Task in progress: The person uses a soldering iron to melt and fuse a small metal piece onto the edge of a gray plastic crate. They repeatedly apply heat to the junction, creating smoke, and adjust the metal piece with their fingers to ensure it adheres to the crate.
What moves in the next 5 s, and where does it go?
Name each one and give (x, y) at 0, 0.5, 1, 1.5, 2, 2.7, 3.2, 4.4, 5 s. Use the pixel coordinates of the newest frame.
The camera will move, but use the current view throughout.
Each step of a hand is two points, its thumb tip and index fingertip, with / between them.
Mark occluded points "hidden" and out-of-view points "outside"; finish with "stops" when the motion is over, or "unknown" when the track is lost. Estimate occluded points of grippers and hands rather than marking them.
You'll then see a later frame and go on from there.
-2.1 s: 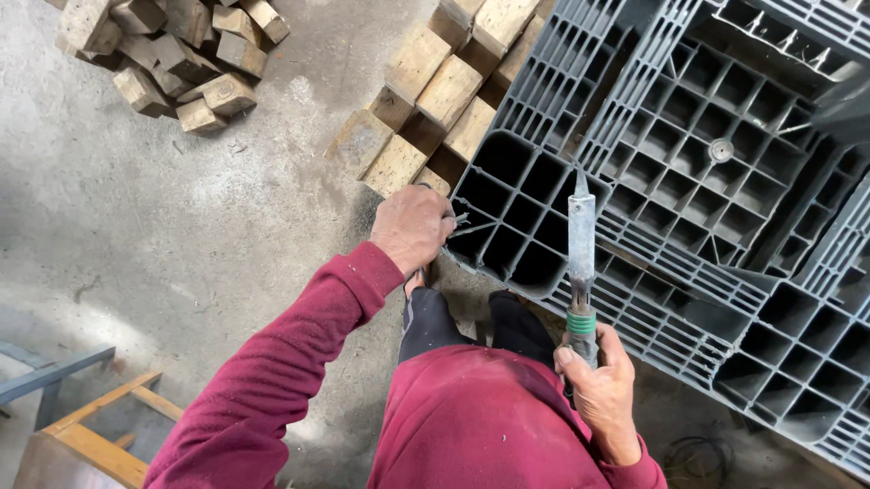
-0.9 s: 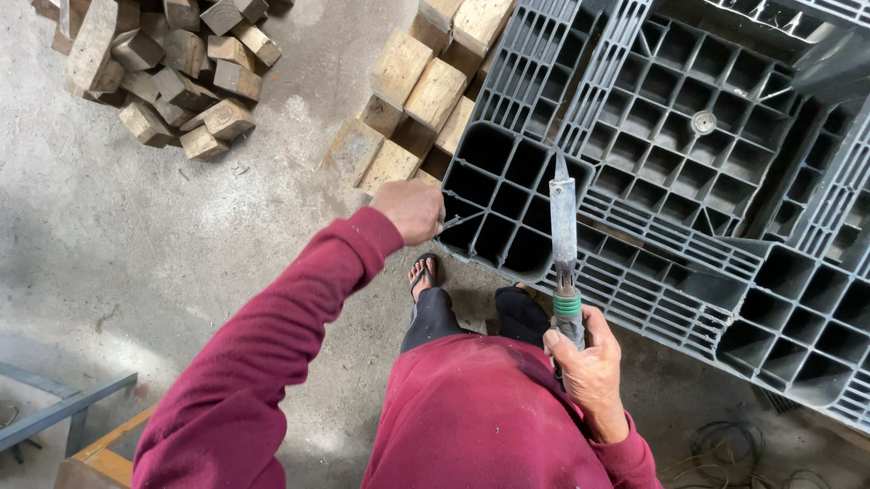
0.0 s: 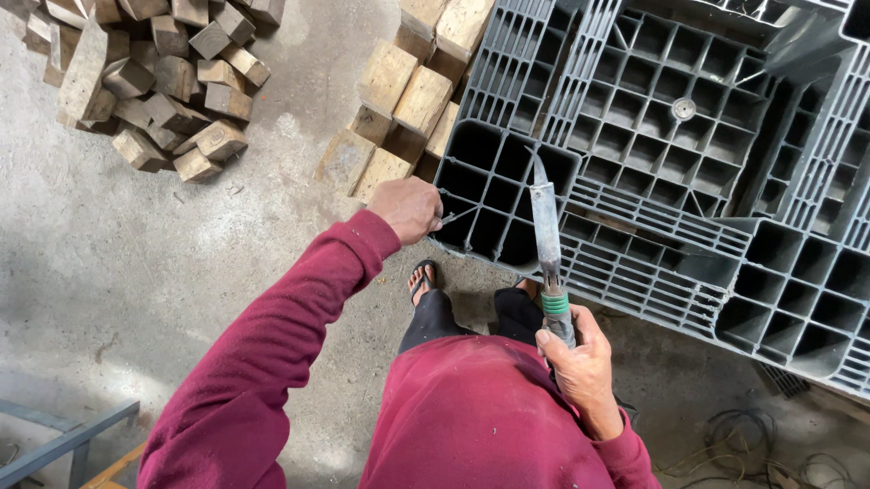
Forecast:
soldering iron with green and black handle: (553, 288) (550, 316) (554, 316) (557, 323) (556, 333) (544, 339) (515, 308) (496, 320) (496, 329)
left hand: (438, 225)/(427, 224) (437, 224)/(427, 225) (438, 224)/(431, 224) (440, 227)/(453, 216) (437, 237)/(453, 224) (437, 231)/(448, 226) stops
right hand: (539, 333)/(549, 311) (555, 368)/(563, 335) (557, 365)/(566, 333) (560, 373)/(568, 339) (557, 383)/(568, 351) (571, 366)/(553, 360) (533, 332)/(532, 331) (514, 346)/(508, 339) (511, 357)/(512, 346)

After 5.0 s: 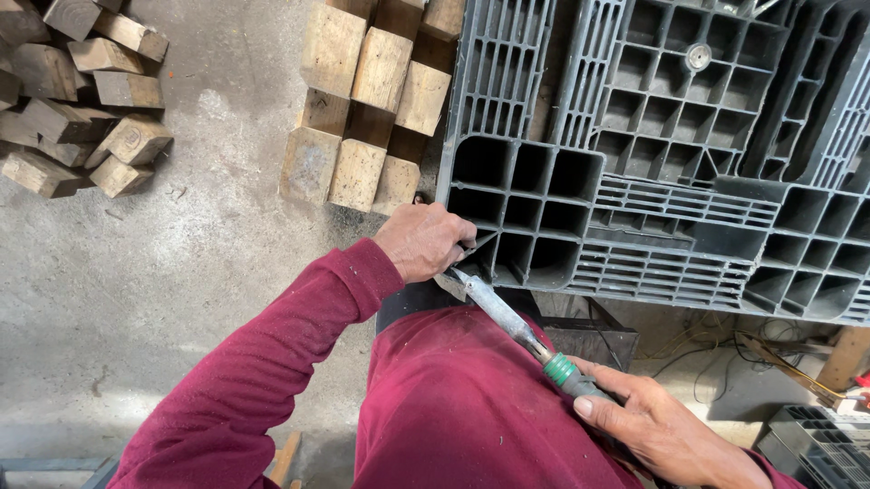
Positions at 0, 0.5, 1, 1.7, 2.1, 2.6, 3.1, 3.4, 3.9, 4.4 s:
soldering iron with green and black handle: (546, 359) (544, 358) (542, 355) (538, 357) (557, 351) (547, 347) (545, 343) (546, 342) (546, 339) (558, 332)
small thin gray metal piece: (459, 254) (459, 252) (457, 250) (454, 250) (454, 251) (452, 249) (451, 248) (450, 249) (449, 248) (442, 250)
left hand: (460, 248)/(466, 243) (458, 247)/(465, 243) (459, 248)/(464, 242) (456, 248)/(461, 241) (455, 247)/(460, 240) (452, 247)/(458, 241) (451, 241)/(455, 239) (448, 242)/(453, 239) (445, 241)/(453, 239) (439, 243)/(448, 239)
right hand: (577, 400)/(561, 367) (573, 403)/(559, 366) (567, 402)/(556, 352) (564, 412)/(558, 342) (578, 400)/(570, 337) (571, 395)/(559, 331) (572, 387)/(560, 330) (572, 387)/(561, 330) (571, 383)/(561, 325) (593, 370)/(578, 319)

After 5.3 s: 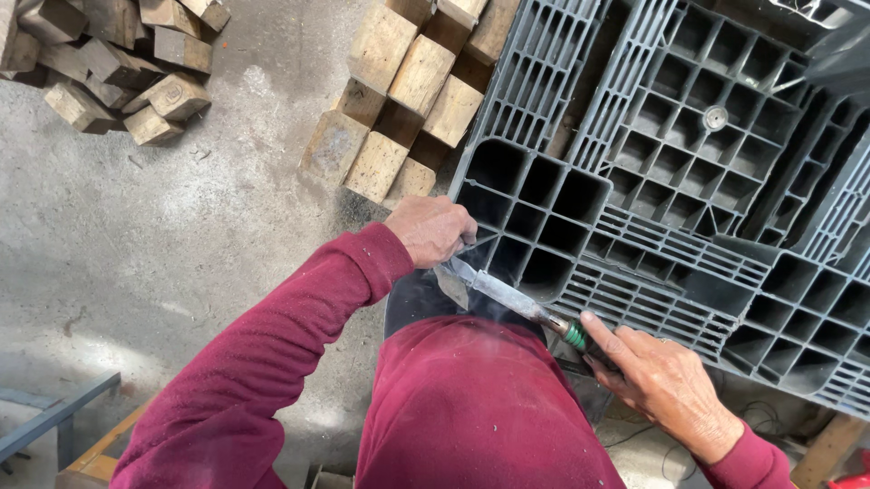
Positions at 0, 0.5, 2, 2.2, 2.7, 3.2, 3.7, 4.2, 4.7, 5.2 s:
soldering iron with green and black handle: (561, 327) (569, 327) (568, 307) (568, 305) (577, 309) (575, 305) (572, 298) (572, 293) (571, 293) (581, 302)
left hand: (458, 241)/(465, 242) (455, 245)/(463, 244) (451, 246)/(460, 244) (451, 247)/(459, 245) (450, 247)/(459, 245) (450, 245)/(459, 244) (447, 243)/(459, 242) (437, 255)/(457, 244) stops
right hand: (597, 368)/(582, 308) (607, 368)/(591, 304) (603, 343)/(589, 277) (606, 343)/(590, 275) (616, 345)/(599, 283) (608, 340)/(594, 278) (606, 331)/(592, 270) (608, 326)/(591, 265) (606, 325)/(590, 265) (613, 332)/(601, 276)

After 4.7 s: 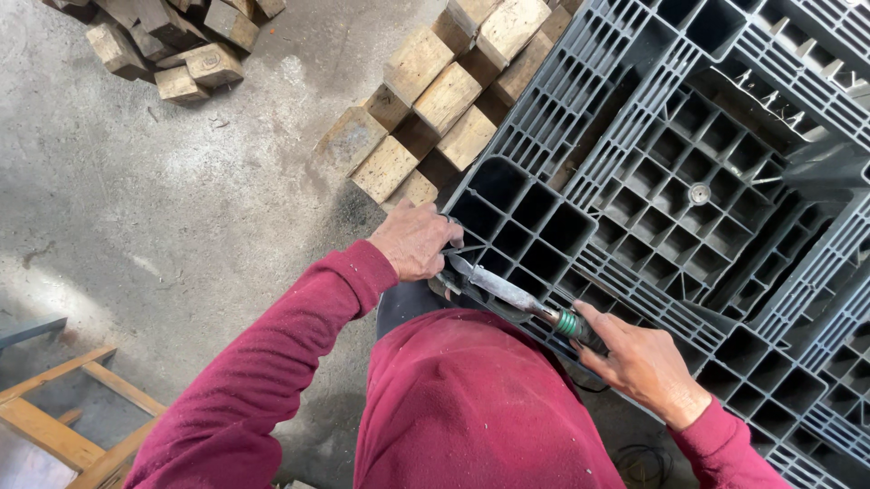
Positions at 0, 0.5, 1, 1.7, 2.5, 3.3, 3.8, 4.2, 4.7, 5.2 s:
soldering iron with green and black handle: (553, 318) (562, 327) (557, 322) (557, 320) (559, 315) (585, 305) (551, 261) (552, 273) (538, 262) (546, 265)
small thin gray metal piece: (453, 251) (453, 252) (453, 252) (451, 254) (450, 252) (445, 236) (443, 231) (447, 230) (447, 237) (448, 243)
left hand: (436, 258)/(452, 248) (436, 257)/(451, 248) (438, 260)/(450, 250) (436, 257)/(445, 249) (434, 258)/(443, 249) (437, 251)/(433, 238) (442, 247)/(437, 228) (439, 237)/(437, 229) (436, 239)/(438, 239) (437, 243)/(438, 242)
right hand: (580, 354)/(575, 294) (586, 361)/(584, 306) (581, 357)/(579, 302) (583, 358)/(577, 299) (584, 355)/(581, 294) (625, 335)/(614, 321) (621, 304)/(585, 265) (595, 284)/(583, 282) (569, 262)/(578, 269) (597, 267)/(583, 276)

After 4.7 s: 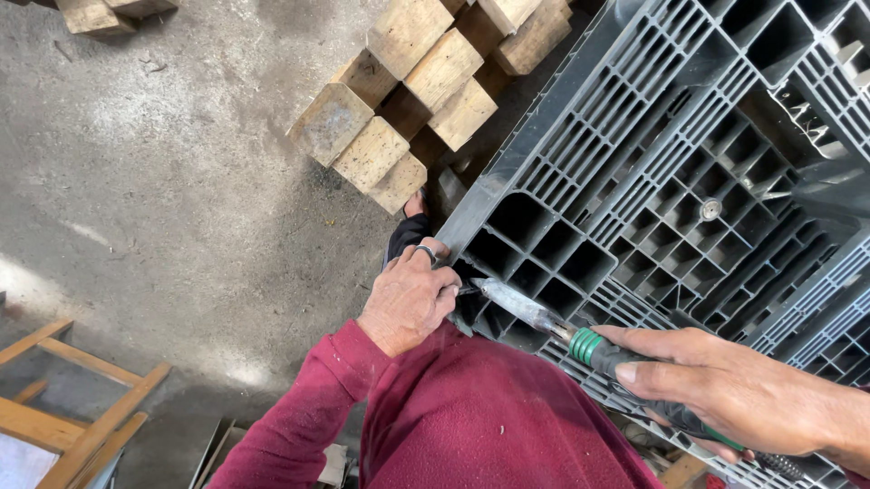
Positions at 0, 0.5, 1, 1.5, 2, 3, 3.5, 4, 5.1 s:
right hand: (613, 361)/(608, 338) (641, 365)/(613, 345) (643, 369)/(614, 345) (640, 366)/(614, 347) (650, 369)/(615, 351) (641, 371)/(600, 350) (639, 369)/(601, 348) (639, 375)/(600, 353) (638, 383)/(592, 353)

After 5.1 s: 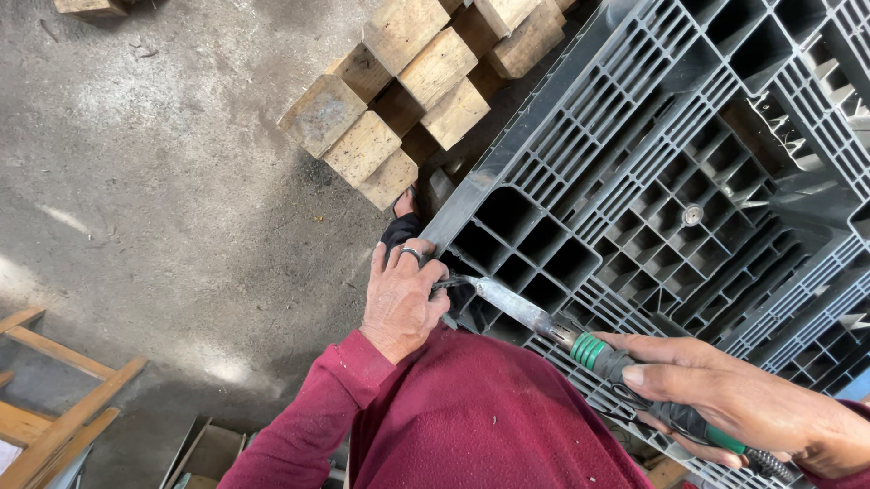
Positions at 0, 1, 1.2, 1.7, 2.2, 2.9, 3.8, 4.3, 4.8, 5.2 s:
soldering iron with green and black handle: (571, 341) (569, 347) (569, 348) (572, 362) (570, 330) (566, 302) (559, 300) (559, 300) (563, 302) (594, 331)
right hand: (630, 374)/(585, 346) (624, 381)/(579, 344) (622, 389)/(582, 345) (623, 421)/(603, 351) (635, 391)/(587, 314) (664, 353)/(585, 298) (665, 344)/(580, 303) (685, 331)/(590, 311) (687, 334)/(589, 314) (642, 399)/(623, 330)

